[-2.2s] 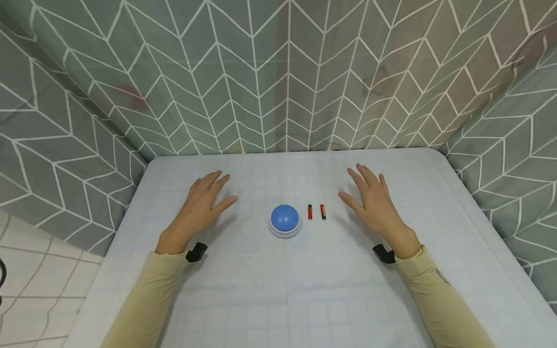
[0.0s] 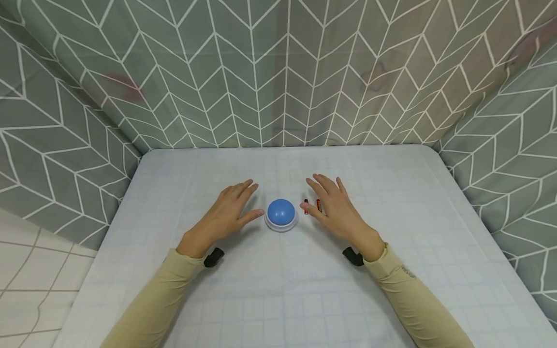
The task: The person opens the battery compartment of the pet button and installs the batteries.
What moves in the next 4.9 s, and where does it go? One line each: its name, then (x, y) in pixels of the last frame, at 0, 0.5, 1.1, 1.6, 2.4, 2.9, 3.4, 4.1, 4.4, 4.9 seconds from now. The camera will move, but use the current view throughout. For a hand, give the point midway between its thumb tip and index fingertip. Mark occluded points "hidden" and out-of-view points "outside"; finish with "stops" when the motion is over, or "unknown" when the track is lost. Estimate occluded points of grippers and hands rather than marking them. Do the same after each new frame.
left hand: (257, 199) (266, 206) (274, 212) (278, 216) (280, 217) (279, 213) (276, 205) (279, 204) (281, 208) (281, 213)
right hand: (303, 194) (294, 197) (287, 207) (287, 213) (288, 213) (288, 211) (283, 212) (287, 214) (290, 216) (285, 210)

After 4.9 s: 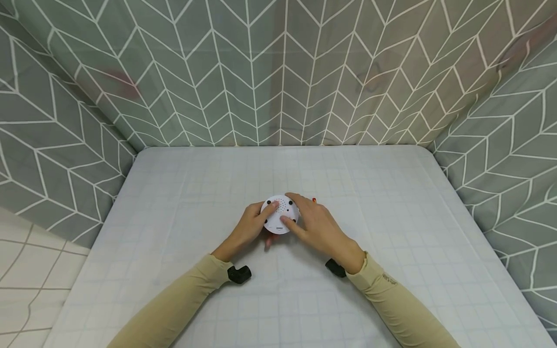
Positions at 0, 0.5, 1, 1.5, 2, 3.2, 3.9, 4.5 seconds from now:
right hand: (282, 208) (279, 219) (278, 225) stops

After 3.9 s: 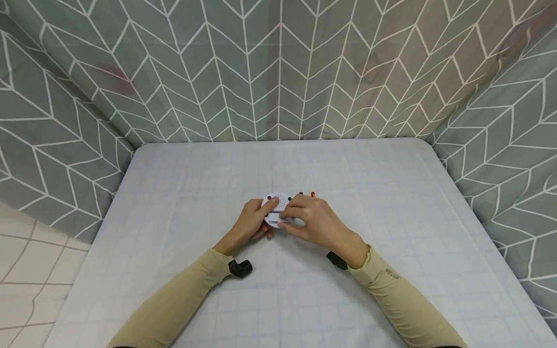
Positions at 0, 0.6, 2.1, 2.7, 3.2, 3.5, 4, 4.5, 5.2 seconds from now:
white plastic battery cover: (278, 218) (279, 218) (315, 185) (329, 184) (331, 187) stops
right hand: (278, 223) (278, 223) (316, 190) (328, 187) (331, 191) (333, 192) (334, 192) (324, 190) (312, 198)

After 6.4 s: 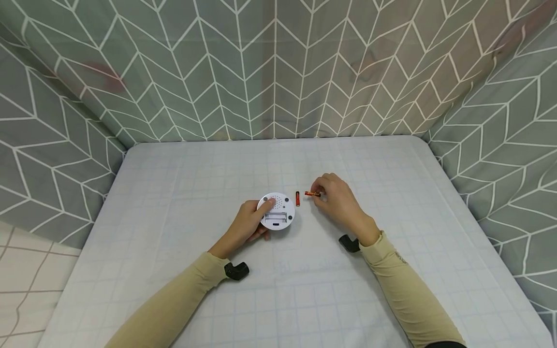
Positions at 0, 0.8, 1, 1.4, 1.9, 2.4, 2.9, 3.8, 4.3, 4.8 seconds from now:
red and black AAA battery: (312, 194) (299, 196) (296, 198) (290, 206) (284, 213) (282, 215) (277, 216) stops
right hand: (313, 196) (298, 199) (295, 201) (287, 209) (283, 217) (280, 218) (276, 220) (274, 222) (275, 221) (280, 210)

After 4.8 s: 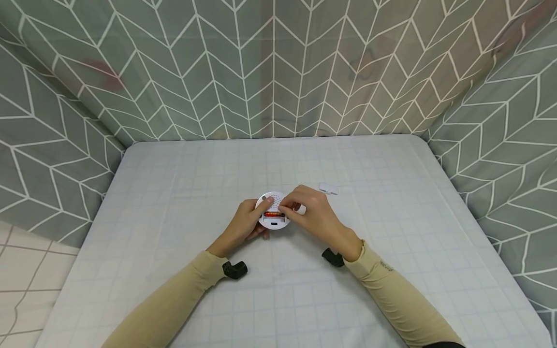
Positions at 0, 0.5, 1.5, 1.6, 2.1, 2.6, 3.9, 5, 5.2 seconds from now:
red and black AAA battery: (296, 197) (296, 197) (296, 197) (297, 197) (300, 202) (300, 204) (296, 196) (278, 213) (278, 214)
right hand: (279, 209) (286, 197) (293, 197) (292, 199) (295, 205) (296, 205) (292, 192) (271, 211) (270, 213)

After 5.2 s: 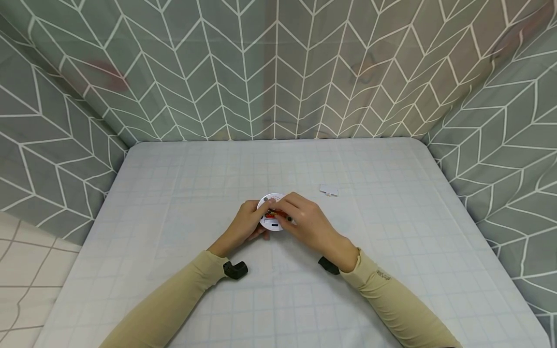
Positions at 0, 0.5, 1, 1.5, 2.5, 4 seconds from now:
red and black AAA battery: (279, 213) (273, 218) stops
right hand: (271, 213) (269, 219) (267, 222) (264, 229) (268, 232) (300, 188)

